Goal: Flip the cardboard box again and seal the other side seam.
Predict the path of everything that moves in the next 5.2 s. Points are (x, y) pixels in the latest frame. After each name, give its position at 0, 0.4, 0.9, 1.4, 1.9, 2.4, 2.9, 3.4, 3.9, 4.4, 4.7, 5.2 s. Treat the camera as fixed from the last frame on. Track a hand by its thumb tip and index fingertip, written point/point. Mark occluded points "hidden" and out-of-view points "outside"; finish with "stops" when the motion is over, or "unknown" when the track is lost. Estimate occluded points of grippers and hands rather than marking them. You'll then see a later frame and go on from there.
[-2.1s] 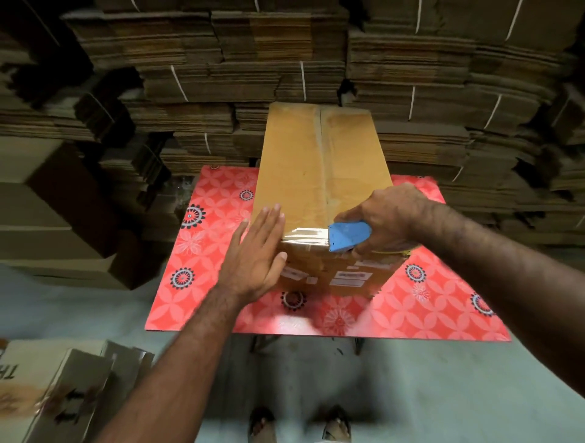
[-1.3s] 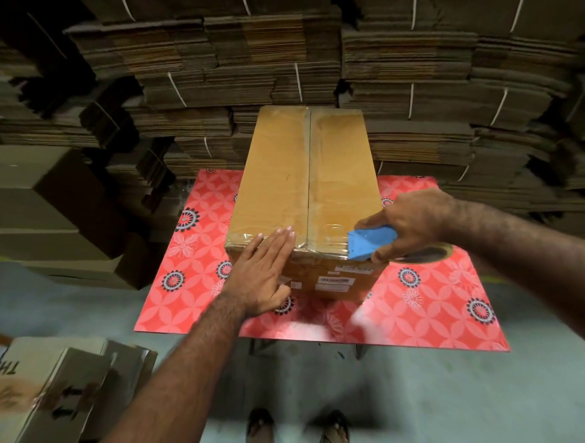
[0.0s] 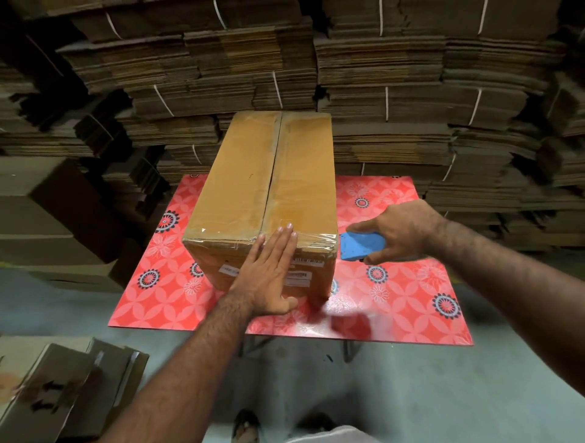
blue tape dispenser with tape roll: (375, 245) (377, 246) (402, 253) (379, 255) (365, 262) (394, 287) (397, 294) stops
left hand: (300, 299)/(292, 232) (338, 296)/(339, 234) (336, 297)/(338, 237) (329, 279)/(342, 239) (318, 279)/(333, 260) (319, 281)/(335, 259) (311, 270)/(323, 228) (292, 286)/(310, 236) (283, 248)/(286, 237) (282, 250)/(286, 237) (270, 253)/(284, 234) (252, 252)/(262, 232)
right hand: (356, 259)/(343, 220) (358, 260)/(346, 220) (384, 267)/(372, 225) (365, 265)/(363, 229) (357, 273)/(368, 253) (380, 291)/(390, 264) (370, 246)/(373, 235) (344, 238)/(319, 240) (310, 248)/(338, 237) (292, 248)/(314, 239) (308, 251)/(319, 240) (296, 284)/(307, 233)

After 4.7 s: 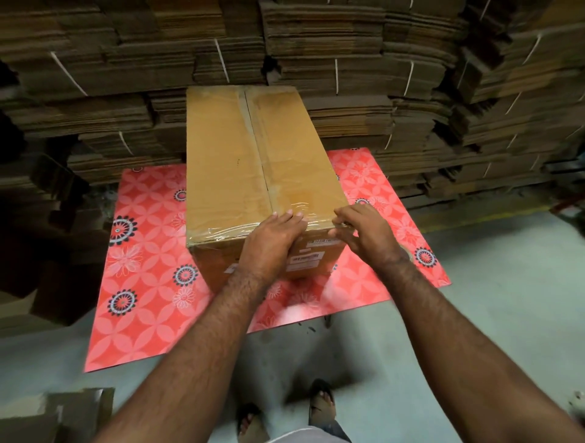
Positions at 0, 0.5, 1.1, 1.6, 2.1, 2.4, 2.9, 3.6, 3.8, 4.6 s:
left hand: (294, 242)/(304, 219) (271, 244)/(278, 222) (323, 254)/(335, 208) (320, 249)/(332, 210) (316, 250)/(334, 211) (313, 250)/(332, 209) (292, 247)/(290, 210) (178, 251)/(183, 223) (174, 260)/(184, 226) (180, 276)/(185, 230)
right hand: (331, 232)/(337, 220) (324, 268)/(326, 214) (358, 201)/(342, 196) (349, 205)/(322, 205) (339, 239)/(346, 223) (344, 246)/(350, 203) (346, 250)/(339, 207) (262, 263)/(261, 214) (222, 269)/(223, 222) (220, 269)/(220, 210)

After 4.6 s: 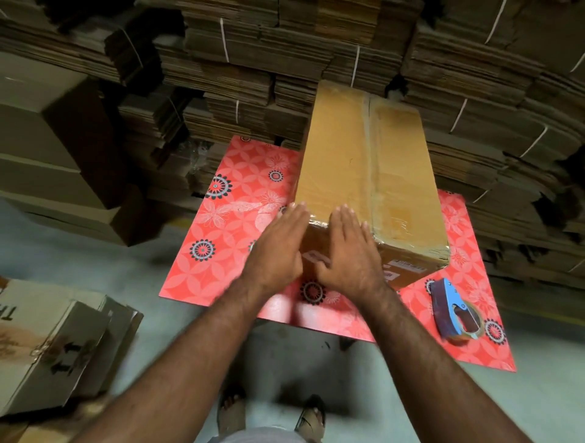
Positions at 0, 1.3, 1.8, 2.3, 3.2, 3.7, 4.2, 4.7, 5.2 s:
left hand: (286, 252)/(300, 213) (286, 199)/(302, 203) (273, 199)/(299, 211) (304, 223)/(306, 205) (334, 230)/(335, 213) (322, 232)/(338, 215) (333, 250)/(353, 221) (363, 239)/(356, 217) (316, 215)/(295, 200)
right hand: (318, 260)/(338, 207) (343, 265)/(341, 206) (302, 225)/(324, 217) (345, 233)/(348, 213) (382, 246)/(385, 229) (425, 260)/(429, 236) (405, 255)/(398, 232) (425, 253)/(433, 232) (439, 244)/(457, 235)

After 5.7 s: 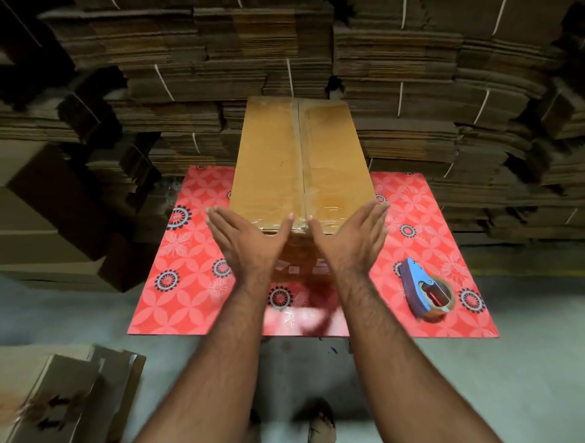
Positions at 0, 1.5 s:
left hand: (285, 213)/(214, 215) (279, 249)/(255, 228)
right hand: (314, 218)/(378, 205) (366, 250)/(378, 230)

